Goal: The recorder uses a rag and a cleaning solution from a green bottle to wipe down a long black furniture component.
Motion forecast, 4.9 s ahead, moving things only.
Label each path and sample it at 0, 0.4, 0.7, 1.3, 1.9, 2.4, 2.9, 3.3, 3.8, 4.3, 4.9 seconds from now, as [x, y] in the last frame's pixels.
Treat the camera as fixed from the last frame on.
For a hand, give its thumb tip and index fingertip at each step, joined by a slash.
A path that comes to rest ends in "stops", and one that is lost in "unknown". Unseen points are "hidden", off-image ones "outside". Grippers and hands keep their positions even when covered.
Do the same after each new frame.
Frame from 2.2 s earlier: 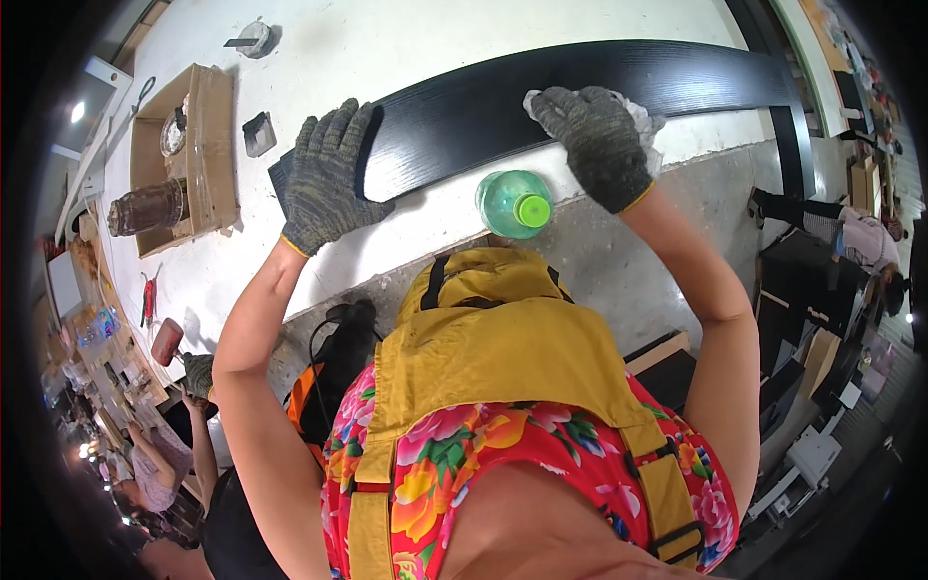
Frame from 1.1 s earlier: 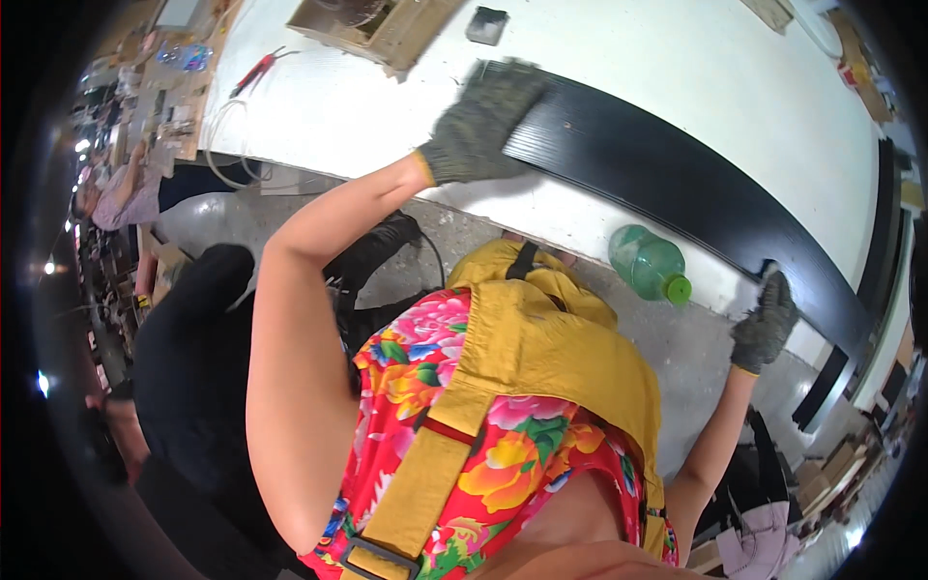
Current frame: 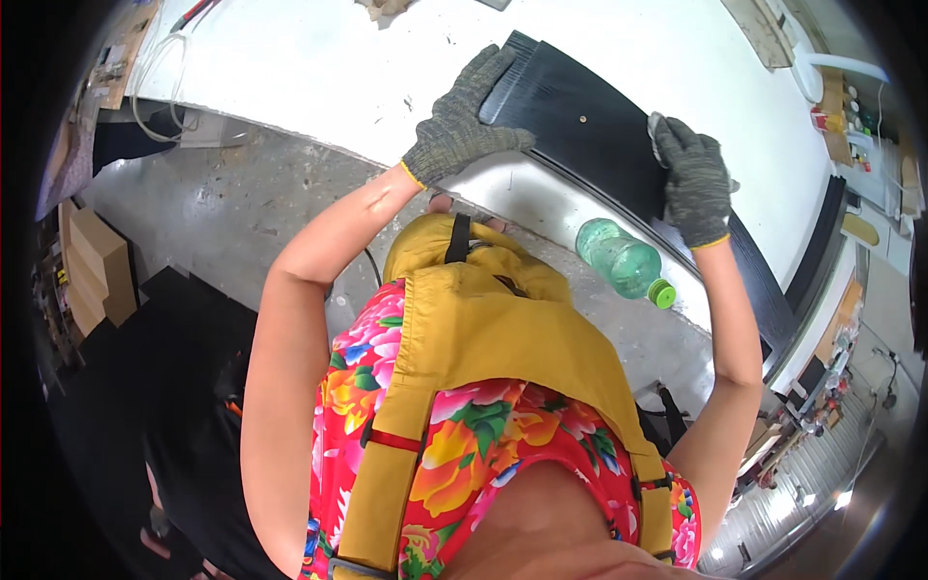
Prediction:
grey-white rag: [660, 138] [675, 104] [723, 171] [743, 225] [729, 275] [741, 321] [724, 298] [730, 298] [740, 306] [777, 388] [785, 338]
green plastic bottle: [621, 260] [621, 260] [621, 260] [621, 260] [621, 260] [653, 301] [643, 292] [637, 289] [643, 304] stops
left hand: [529, 143]/[509, 55] [531, 143]/[514, 61] [539, 150]/[520, 66] [530, 140]/[520, 65] [585, 273]/[623, 213] [627, 303]/[653, 289] [621, 306]/[646, 290] [620, 303]/[646, 287] [658, 259]/[712, 229] [639, 237]/[715, 199] [652, 264]/[711, 205]
right hand: [673, 169]/[647, 123] [614, 92]/[585, 52] [680, 164]/[665, 114] [726, 243]/[717, 203] [704, 279]/[699, 239] [726, 305]/[737, 292] [705, 298]/[720, 278] [711, 306]/[727, 282] [708, 260]/[722, 228] [784, 348]/[795, 333] [778, 337]/[790, 319]

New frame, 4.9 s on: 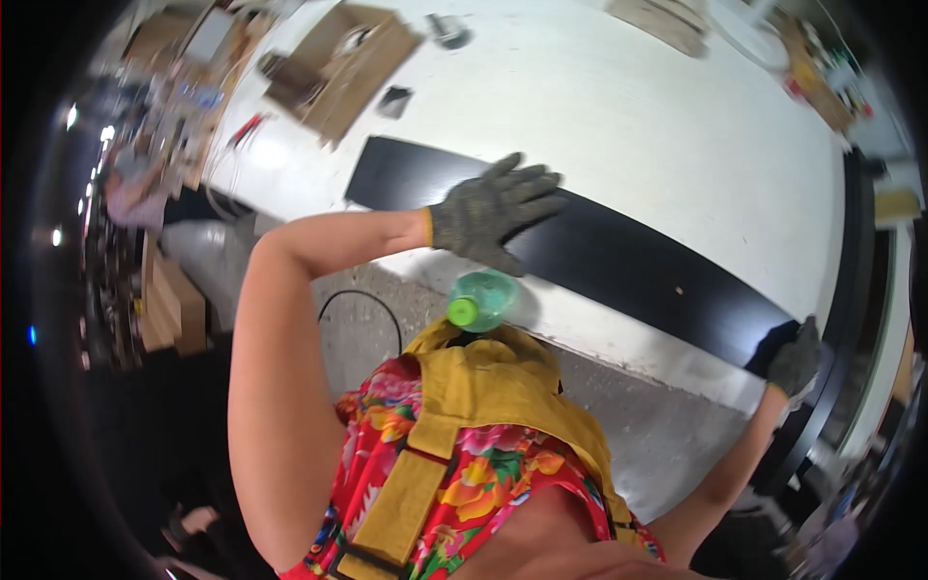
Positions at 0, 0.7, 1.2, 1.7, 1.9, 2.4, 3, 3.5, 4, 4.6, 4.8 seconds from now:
grey-white rag: [805, 341] [556, 116] [559, 142] stops
green plastic bottle: [483, 300] [483, 300] [483, 300] [483, 300] [488, 314] [424, 284] [349, 218] [356, 217] stops
small black sanding block: [394, 101] [403, 95] [389, 82] [578, 176] [638, 281] [578, 314] [494, 280] [498, 275] [499, 281] [497, 273] [464, 273]
left hand: [519, 271]/[562, 198] [401, 104]/[382, 89] [389, 106]/[376, 85] [471, 246]/[486, 150] [461, 350]/[510, 293] [408, 321]/[423, 272] [330, 214]/[325, 190] [339, 209]/[333, 186] stops
right hand: [801, 344]/[812, 317] [559, 146]/[530, 102] [556, 200]/[557, 166] [538, 219]/[558, 169] [600, 299]/[647, 253] [547, 335]/[589, 297] [486, 296]/[500, 262] [485, 297]/[507, 260] [487, 303]/[512, 265] [481, 294]/[508, 256] [453, 298]/[470, 253]

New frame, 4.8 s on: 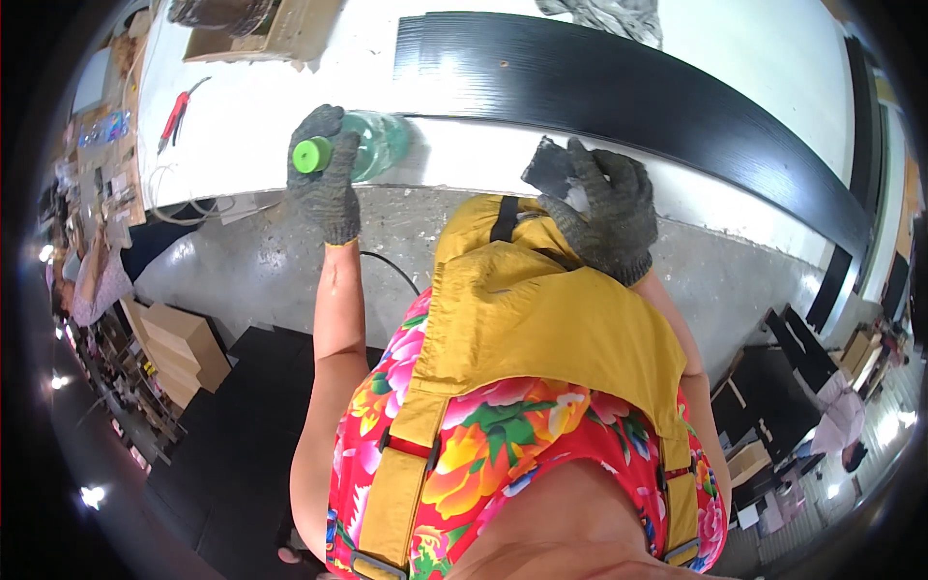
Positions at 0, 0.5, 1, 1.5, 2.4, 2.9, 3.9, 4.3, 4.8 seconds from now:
green plastic bottle: [360, 146] [349, 152] [323, 146] [308, 142] [290, 150] stops
small black sanding block: [551, 168] [501, 134] [697, 189] [770, 215] [731, 192] [699, 178] [801, 224] [833, 251] [828, 245]
left hand: [348, 138]/[328, 113] [337, 143]/[318, 119] [307, 130]/[303, 112] [294, 134]/[263, 118] [529, 120]/[515, 35] [607, 153]/[600, 63] [808, 157]/[801, 129] stops
right hand: [546, 201]/[566, 141] [511, 158]/[518, 113] [668, 198]/[713, 180] [751, 213]/[780, 212] [704, 198]/[740, 188] [677, 193]/[721, 175] [786, 227]/[813, 231] [824, 247]/[839, 256] [820, 244]/[832, 256]

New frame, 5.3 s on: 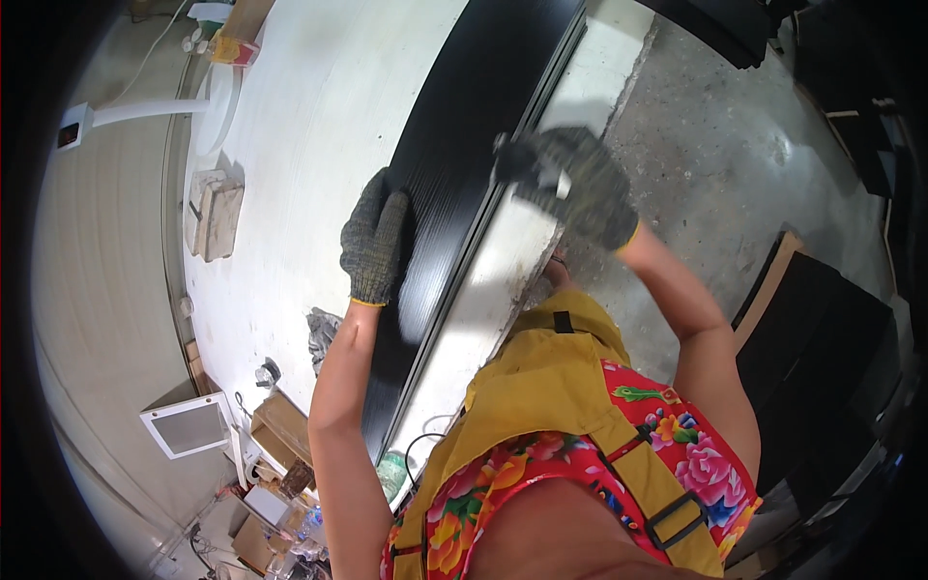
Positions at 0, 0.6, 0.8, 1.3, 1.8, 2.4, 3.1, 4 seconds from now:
small black sanding block: [519, 161] outside outside outside outside outside outside [569, 57]
left hand: [398, 195]/[380, 176] [394, 203]/[377, 183] [398, 200]/[381, 179] [400, 199]/[382, 178] [402, 198]/[382, 178] [434, 209]/[392, 170] [432, 207]/[391, 171] [424, 199]/[385, 166]
right hand: [518, 191]/[525, 136] outside outside outside outside outside outside [562, 90]/[569, 45]

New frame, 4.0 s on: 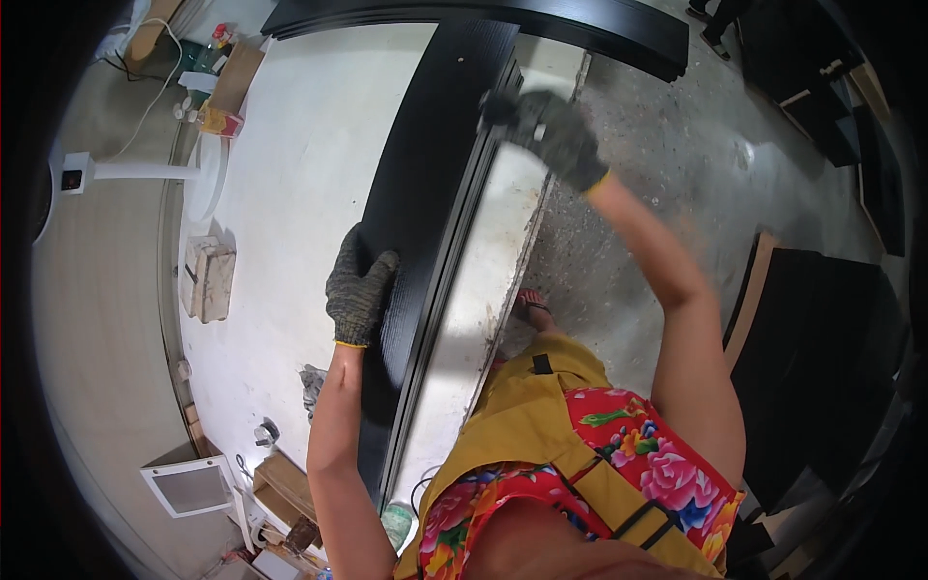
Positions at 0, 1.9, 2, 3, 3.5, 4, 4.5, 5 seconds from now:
grey-white rag: [312, 389] [312, 389] [312, 389] [312, 389] [312, 389] [320, 404] [314, 380] [395, 447]
small black sanding block: [502, 112] [370, 370] [351, 395] [308, 464] [345, 549] [339, 496] [361, 479] hidden
left hand: [393, 255]/[359, 229] [395, 482]/[375, 473] [392, 486]/[372, 478] [410, 559]/[392, 561] [368, 555]/[340, 560] [355, 502]/[336, 499] [358, 488]/[343, 486] [334, 448]/[327, 430]
right hand: [499, 142]/[501, 100] [386, 380]/[355, 353] [362, 402]/[331, 379] [313, 472]/[309, 457] [363, 560]/[345, 538] [319, 448]/[301, 418] [311, 399]/[308, 381] [394, 483]/[375, 482]

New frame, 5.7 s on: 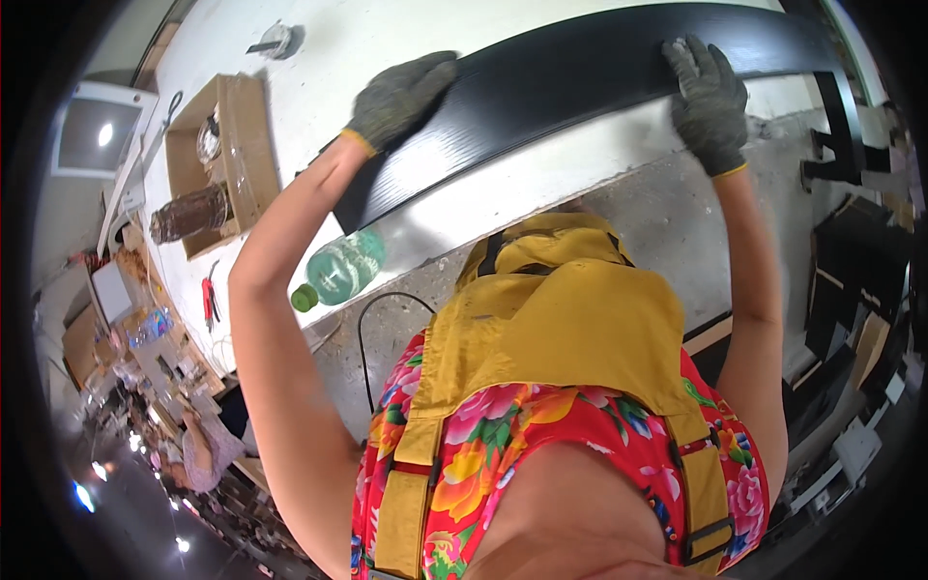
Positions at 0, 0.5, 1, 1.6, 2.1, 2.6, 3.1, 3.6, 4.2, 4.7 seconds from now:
grey-white rag: [682, 61] [481, 165] [624, 103] [701, 116] [731, 106] [715, 115] [665, 141] [698, 124] [701, 115] [740, 112]
left hand: [456, 73]/[448, 58] [454, 86]/[470, 63] [466, 79]/[478, 58] [395, 94]/[397, 76] [560, 26]/[556, 5] [570, 28]/[566, 4] [576, 29]/[572, 6] [576, 27]/[574, 2] [560, 25]/[557, 1] [671, 1]/outside
right hand: [685, 89]/[673, 43] [404, 247]/[359, 225] [607, 120]/[594, 96] [712, 82]/[711, 58] [757, 67]/[765, 77] [749, 77]/[747, 67] [667, 108]/[664, 87] [714, 78]/[716, 69] [710, 78]/[710, 71] [729, 60]/[732, 60]

